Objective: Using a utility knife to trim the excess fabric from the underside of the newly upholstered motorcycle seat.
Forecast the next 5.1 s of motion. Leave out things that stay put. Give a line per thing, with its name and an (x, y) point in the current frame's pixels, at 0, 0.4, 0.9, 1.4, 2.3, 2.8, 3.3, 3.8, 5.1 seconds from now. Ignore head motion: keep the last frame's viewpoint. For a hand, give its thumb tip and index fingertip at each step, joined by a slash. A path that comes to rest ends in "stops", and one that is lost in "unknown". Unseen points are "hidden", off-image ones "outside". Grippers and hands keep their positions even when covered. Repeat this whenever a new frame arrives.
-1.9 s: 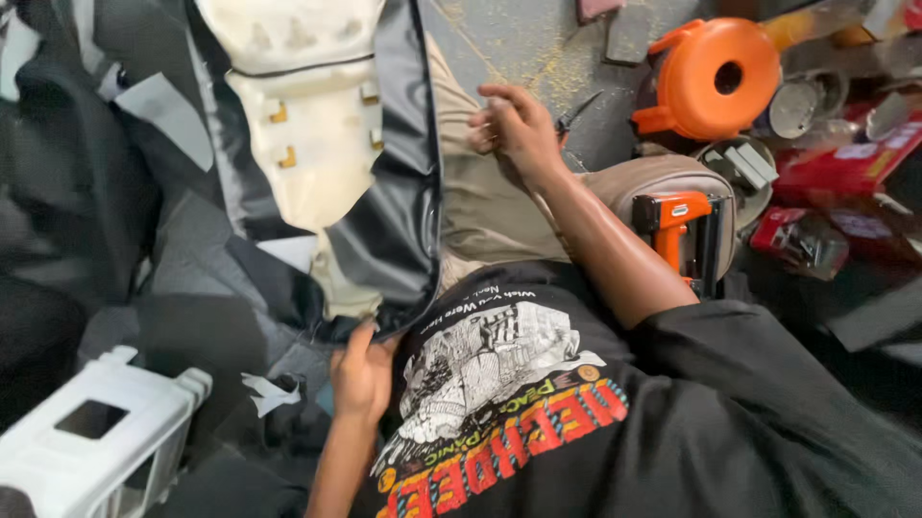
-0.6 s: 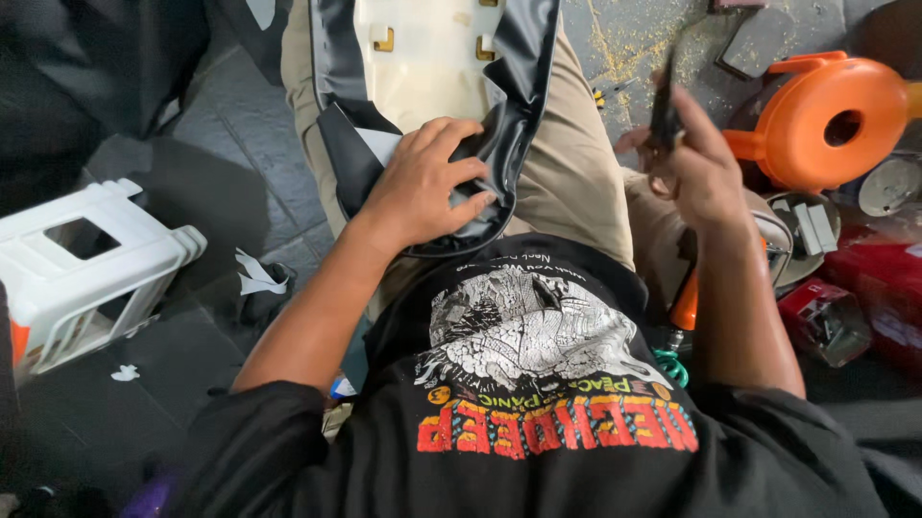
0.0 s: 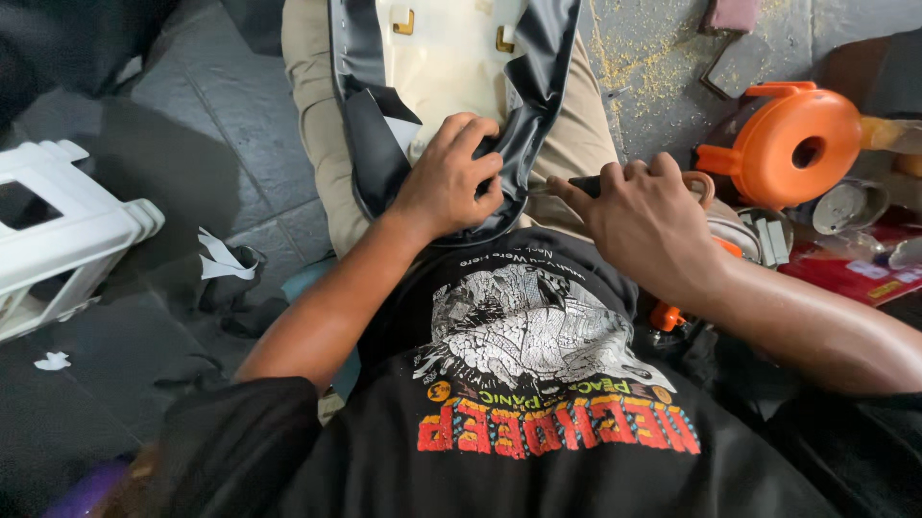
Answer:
motorcycle seat with black cover: (449, 86) (438, 78) (444, 67) (449, 71) (493, 10) outside outside (479, 16) (478, 25)
orange-handled scissors: (594, 187) (578, 207) (566, 196) (592, 177) (643, 154) (620, 124) stops
yellow-handled pliers: hidden hidden hidden hidden (592, 101) (592, 101) (626, 91) (604, 185) (592, 192)
left hand: (500, 186)/(486, 181) (494, 174)/(478, 175) (500, 172)/(483, 176) (489, 155)/(504, 93) (518, 135)/(519, 105) (553, 153)/(540, 99) (566, 145)/(542, 96) (542, 157)/(543, 103) (548, 139)/(498, 97)
right hand: (599, 214)/(566, 197) (575, 237)/(549, 197) (585, 230)/(558, 200) (604, 206)/(562, 167) (648, 173)/(641, 140) (569, 94)/(594, 104) (631, 103)/(645, 106) (613, 214)/(628, 210) (601, 223)/(610, 213)

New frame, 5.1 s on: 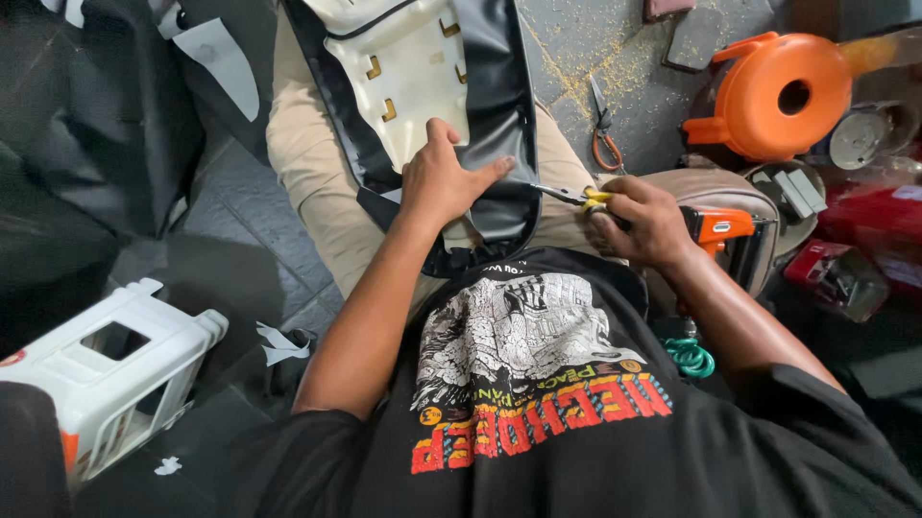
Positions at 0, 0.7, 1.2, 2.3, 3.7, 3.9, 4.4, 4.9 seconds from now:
motorcycle seat with black cover: (418, 98) (430, 86) (417, 84) (363, 72) (440, 123) (437, 127) (447, 136) (466, 157)
yellow-handled pliers: (582, 199) (612, 125) (591, 117) (591, 117) (591, 117) (591, 117) (591, 117) hidden
orange pneumatic staple gun: (720, 237) (720, 237) (720, 237) (720, 237) (720, 237) (720, 237) (708, 242) (657, 166)
left hand: (508, 169)/(456, 148) (547, 188)/(496, 196) (516, 182)/(481, 194) (412, 230)/(410, 212) (538, 199)/(510, 181) (531, 200)/(499, 192) (533, 209)/(494, 177) (548, 214)/(507, 162)
right hand: (588, 227)/(595, 216) (617, 145)/(632, 150) (652, 167)/(670, 146) (398, 208)/(383, 190) (516, 100)/(527, 44) (595, 102)/(616, 58) (676, 277)/(751, 234) (699, 169)/(721, 219)

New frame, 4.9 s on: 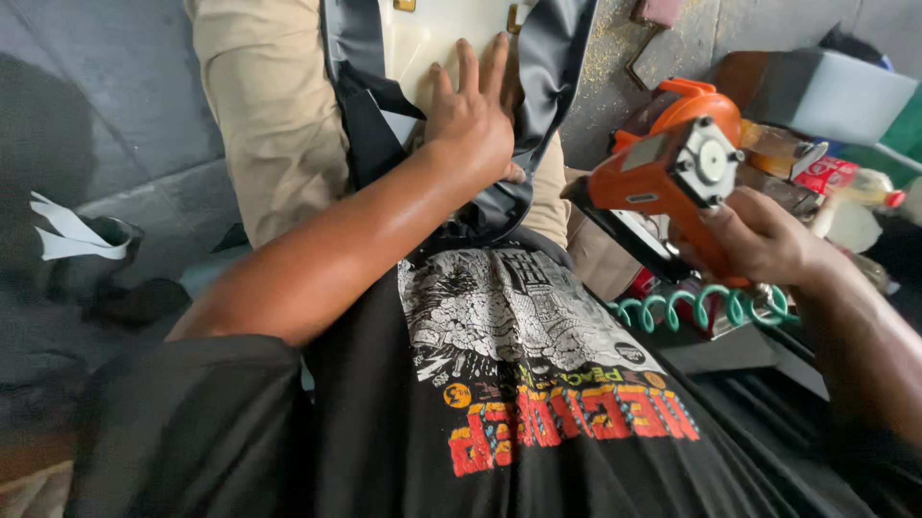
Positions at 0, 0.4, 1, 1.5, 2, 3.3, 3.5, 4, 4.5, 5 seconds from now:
motorcycle seat with black cover: (454, 86) (459, 87) (466, 88) (466, 85) (466, 88) (464, 72) (456, 57) outside outside outside
orange pneumatic staple gun: (666, 194) (602, 182) (568, 163) (611, 150) (612, 143) (685, 201) (672, 242) (621, 240) (613, 235) (613, 235)
red utility knife: hidden hidden hidden hidden hidden hidden hidden hidden (657, 244) (653, 224)
left hand: (523, 190)/(496, 113) (522, 195)/(502, 108) (514, 178)/(492, 140) (501, 175)/(492, 140) (489, 171)/(493, 155) (519, 189)/(497, 138) (522, 186)/(532, 80) (527, 168)/(481, 147) (509, 182)/(488, 140) (472, 161)/(460, 111)
right hand: (705, 215)/(685, 257) (630, 206)/(658, 240) (586, 186)/(641, 209) (643, 165)/(674, 205) (642, 157)/(670, 198) (703, 221)/(683, 225) (680, 264)/(662, 281) (601, 260)/(628, 249) (654, 286)/(674, 289) (665, 226)/(659, 218)

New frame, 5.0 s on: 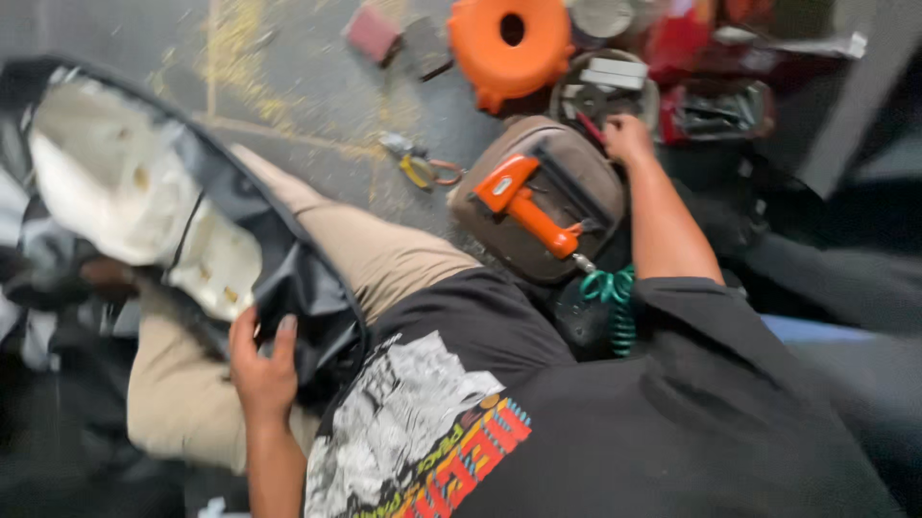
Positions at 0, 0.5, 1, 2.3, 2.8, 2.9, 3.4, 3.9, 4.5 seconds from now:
motorcycle seat with black cover: (184, 230) (179, 253) (172, 219) (154, 217) (143, 215) (186, 204) (118, 233) (205, 396) (124, 420)
red utility knife: (592, 129) (600, 125) (309, 110) (237, 144) (254, 157) (263, 134) (163, 60) (89, 249) (61, 256)
left hand: (288, 330)/(261, 314) (238, 288)/(246, 274) (213, 135)/(209, 156) (156, 135)/(161, 136) (45, 168)/(53, 174) (31, 197)/(36, 211) (13, 305)/(21, 329) (220, 517)/outside (85, 361)/(76, 352)
right hand: (599, 120)/(596, 116) (595, 156)/(629, 153) (342, 151)/(328, 124) (287, 189)/(256, 145) (288, 201)/(279, 165) (284, 178)/(306, 176) (189, 122)/(184, 92) (143, 285)/(140, 260) (75, 258)/(68, 243)

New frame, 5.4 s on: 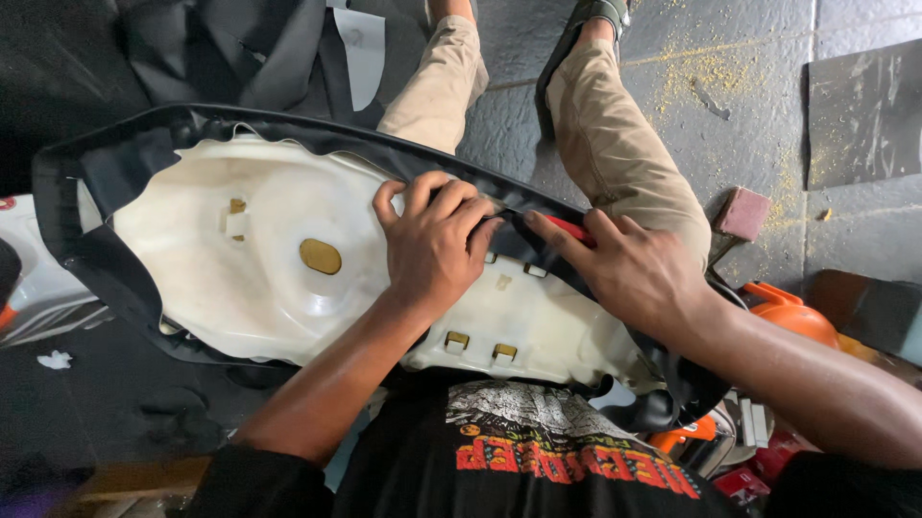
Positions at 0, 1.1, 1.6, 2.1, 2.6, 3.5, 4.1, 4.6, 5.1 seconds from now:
motorcycle seat with black cover: (389, 259) (408, 258) (416, 268) (420, 273) (428, 279) (449, 294) (474, 288) (489, 292) (476, 227)
red utility knife: (562, 227) (623, 256) (655, 275) (665, 278) (691, 302) (733, 337) (717, 328) (809, 363) (683, 295)
left hand: (497, 223)/(485, 225) (589, 287)/(545, 275) (541, 290)/(499, 297) (628, 313)/(585, 304) (583, 327)/(537, 323) (632, 316)/(648, 311) (673, 351)/(637, 340) (615, 377)/(606, 330) unknown
right hand: (588, 258)/(543, 223) (658, 297)/(616, 256) (688, 308)/(637, 271) (693, 328)/(649, 272) (716, 349)/(676, 291) (762, 391)/(732, 329) (761, 371)/(728, 328) (814, 401)/(832, 365) (677, 320)/(698, 314)

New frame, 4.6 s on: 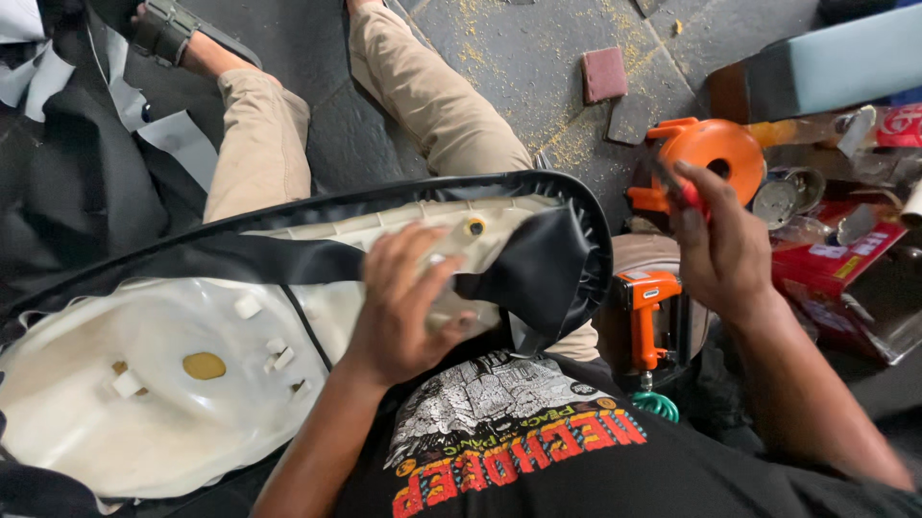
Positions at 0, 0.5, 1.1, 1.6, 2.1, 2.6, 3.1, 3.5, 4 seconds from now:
motorcycle seat with black cover: (295, 324) (281, 268) (268, 222) (303, 209) (309, 202) (342, 252) (372, 250) (365, 245) (358, 239)
orange-handled scissors: hidden (578, 203) (578, 203) (553, 187) (548, 178) (582, 155) (566, 236) (545, 235) (556, 210)
red utility knife: (681, 187) (593, 183) (575, 224) (575, 224) (575, 224) (575, 224) (575, 224) hidden hidden
right hand: (687, 223)/(683, 181) (593, 210)/(610, 192) (509, 309)/(496, 274) (560, 177)/(549, 183) (540, 190)/(555, 202) (587, 140)/(569, 158) (544, 244)/(544, 243) (499, 256)/(517, 250) (493, 244)/(511, 239)

